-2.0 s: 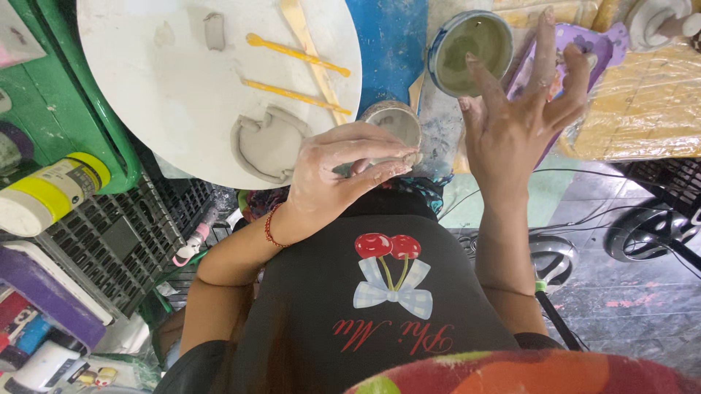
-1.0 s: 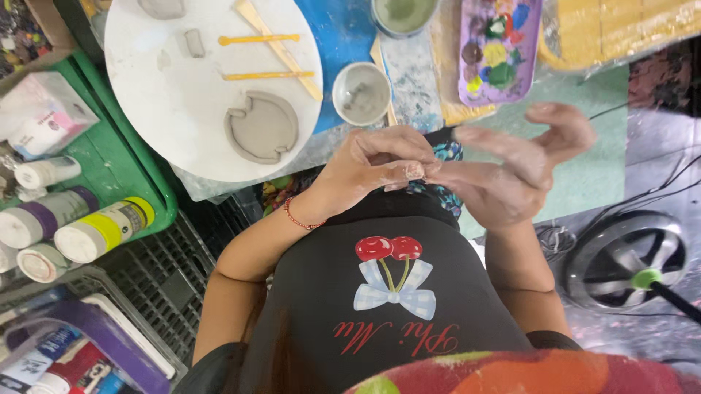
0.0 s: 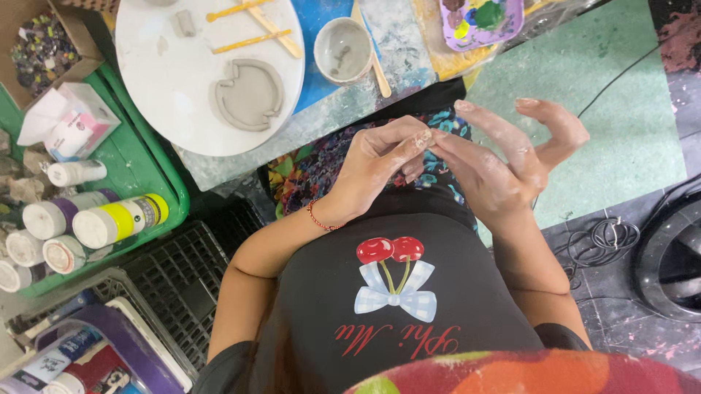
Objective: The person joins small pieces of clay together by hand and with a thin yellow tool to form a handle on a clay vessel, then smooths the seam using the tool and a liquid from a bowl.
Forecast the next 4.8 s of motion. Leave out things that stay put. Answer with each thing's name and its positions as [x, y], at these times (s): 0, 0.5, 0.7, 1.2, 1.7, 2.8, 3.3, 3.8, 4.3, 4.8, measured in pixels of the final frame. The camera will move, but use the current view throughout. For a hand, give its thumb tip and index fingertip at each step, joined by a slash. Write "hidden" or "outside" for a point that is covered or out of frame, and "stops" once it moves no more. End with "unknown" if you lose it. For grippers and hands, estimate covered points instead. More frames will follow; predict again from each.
small gray clay piece: [430, 139] [433, 153] [433, 159] [432, 160] [432, 161] [428, 199] [439, 210] [433, 212] [436, 207] [416, 181]
left hand: [422, 140]/[433, 148] [425, 156]/[440, 153] [426, 159]/[436, 156] [424, 161]/[429, 161] [423, 165]/[438, 159] [434, 204]/[428, 166] [440, 213]/[439, 178] [431, 226]/[445, 200] [430, 216]/[440, 199] [416, 189]/[411, 176]
right hand: [438, 146]/[443, 142] [437, 163]/[444, 150] [435, 172]/[444, 157] [434, 173]/[439, 163] [435, 171]/[444, 158] [431, 213]/[438, 190] [443, 218]/[444, 208] [435, 225]/[431, 209] [427, 217]/[430, 208] [453, 221]/[420, 193]

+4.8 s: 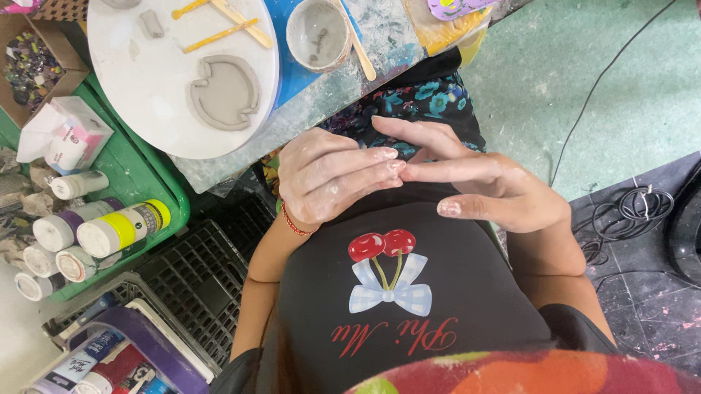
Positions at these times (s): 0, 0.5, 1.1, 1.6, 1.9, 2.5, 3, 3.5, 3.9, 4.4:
small gray clay piece: [399, 170] [407, 157] [414, 162] [424, 154] hidden hidden hidden hidden hidden hidden
left hand: [403, 178]/[391, 165] [415, 172]/[404, 150] [412, 168]/[409, 153] [419, 160]/[421, 145] [428, 150]/[424, 107] [306, 33]/outside [305, 49]/outside [288, 60]/outside [308, 63]/[394, 2] [322, 68]/[412, 14]
right hand: [442, 210]/[404, 183] [444, 162]/[411, 156] [424, 174]/[415, 161] [419, 163]/[417, 151] [427, 126]/[435, 117] [375, 178]/[367, 120] [386, 176]/[382, 105] [397, 190]/[382, 116] [389, 204]/[374, 131] [399, 194]/[387, 138]

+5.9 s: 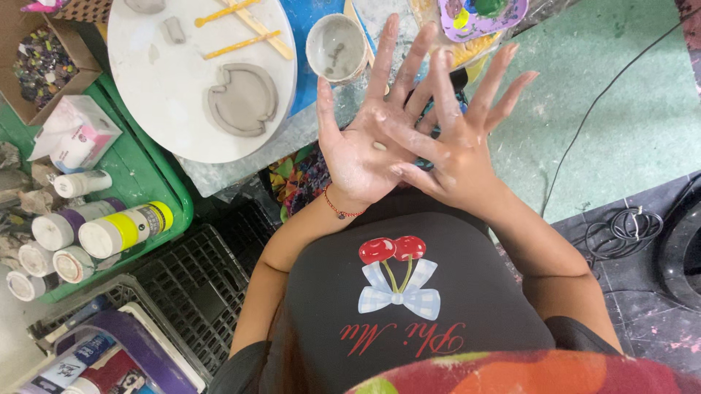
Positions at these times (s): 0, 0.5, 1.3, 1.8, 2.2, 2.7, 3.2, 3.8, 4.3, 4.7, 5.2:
small gray clay piece: [379, 146] [358, 148] [328, 152] [285, 120] [272, 118] [277, 118] [280, 122] [284, 124] [285, 124] [281, 122] [298, 125]
left hand: [314, 74]/[392, 18] [306, 102]/[363, 40] [305, 198]/[251, 143] [273, 141]/[226, 113] [278, 142]/[236, 111] [278, 144]/[241, 112] [277, 136]/[246, 116] [276, 133]/[242, 114] [274, 132]/[240, 117] [271, 133]/[234, 114] [270, 132]/[232, 110]
right hand: [387, 160]/[385, 119] [385, 152]/[384, 139] [333, 159]/[339, 146] [293, 125]/[289, 117] [294, 129]/[287, 115] [299, 130]/[291, 114] [306, 130]/[310, 106] [316, 135]/[310, 125] [322, 128]/[318, 123] [319, 132]/[311, 120] [315, 128]/[312, 103]

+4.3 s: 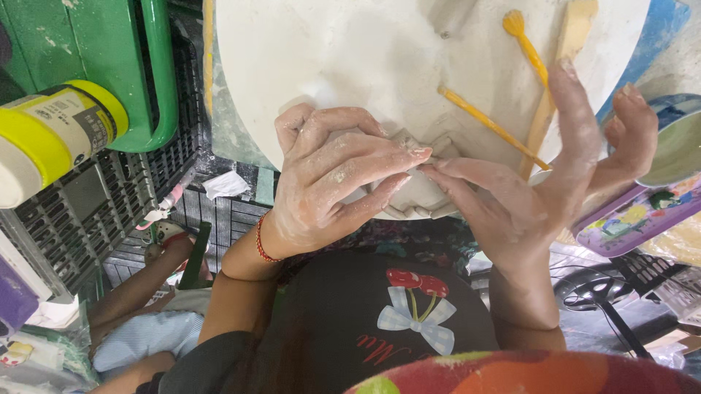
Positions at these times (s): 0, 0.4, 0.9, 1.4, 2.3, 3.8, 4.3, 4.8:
small gray clay piece: [426, 162] [426, 159] [424, 158] [422, 155] [411, 195] [398, 193] [401, 190] [403, 187]
thin yellow sculpting tool with flared tip: [533, 58] [533, 58] [533, 58] [533, 58] [533, 58] [464, 194] [462, 189] [475, 189]
left hand: [411, 167]/[417, 151] [410, 170]/[416, 146] [409, 167]/[416, 136] [409, 173]/[419, 139] [406, 202]/[404, 183] [394, 193]/[392, 175] [401, 192]/[397, 175] [398, 187]/[396, 170]
right hand: [448, 182]/[454, 179] [446, 187]/[452, 173] [442, 177]/[479, 167] [437, 173]/[440, 162] [467, 190]/[508, 154] [454, 191]/[469, 197] [449, 186]/[468, 194] [461, 188]/[481, 193]

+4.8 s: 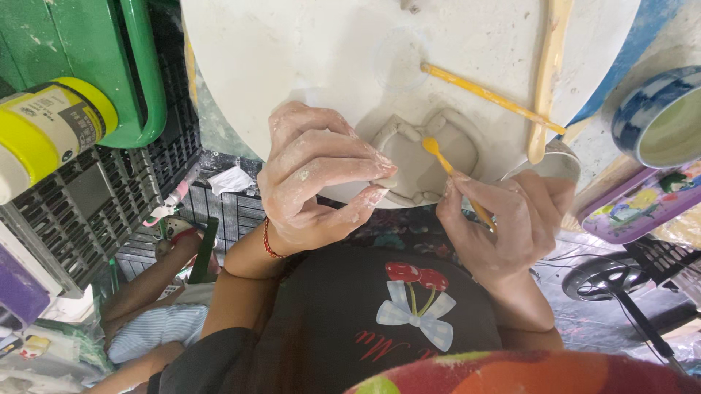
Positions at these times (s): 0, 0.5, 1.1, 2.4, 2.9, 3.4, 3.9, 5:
small gray clay piece: [386, 182] [389, 181] [393, 180] [402, 208] [406, 205] [406, 208] [411, 208] [394, 221]
thin yellow sculpting tool with flared tip: [459, 183] [451, 186] [462, 183] [430, 217] [430, 215] [452, 221] [432, 214] [489, 177]
left hand: [382, 182]/[377, 164] [386, 181]/[379, 165] [391, 186]/[384, 167] [405, 219]/[389, 191] [410, 215]/[400, 188] [408, 223]/[402, 195] [403, 221]/[405, 197] [402, 238]/[393, 211]
right hand: [451, 180]/[469, 185] [444, 181]/[458, 186] [459, 186]/[470, 187] [441, 214]/[449, 218] [443, 214]/[449, 216] [467, 220]/[473, 224] [462, 221]/[466, 229] [512, 180]/[516, 167]

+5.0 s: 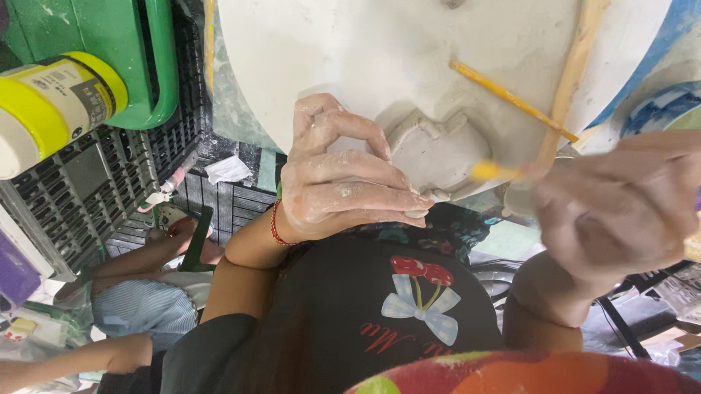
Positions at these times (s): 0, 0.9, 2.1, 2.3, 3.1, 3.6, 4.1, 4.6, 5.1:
small gray clay piece: [417, 212] [447, 181] [439, 138] [438, 138] [440, 138] [439, 136] [438, 137] stops
thin yellow sculpting tool with flared tip: [513, 173] [483, 62] stops
left hand: [422, 230]/[420, 201] [426, 196]/[432, 182] [410, 165]/[403, 150] [408, 157]/[402, 148] [398, 160]/[405, 150] [397, 161]/[404, 150] [399, 164]/[403, 155] [399, 152]/[408, 146] [408, 158]/[408, 120]
right hand: [532, 177]/[540, 164] [436, 186]/[455, 179] [447, 158]/[465, 157] [446, 159]/[455, 163] [450, 175]/[459, 155] [450, 183]/[458, 155] [452, 179]/[459, 153] [456, 181]/[458, 149] [469, 173]/[473, 145]

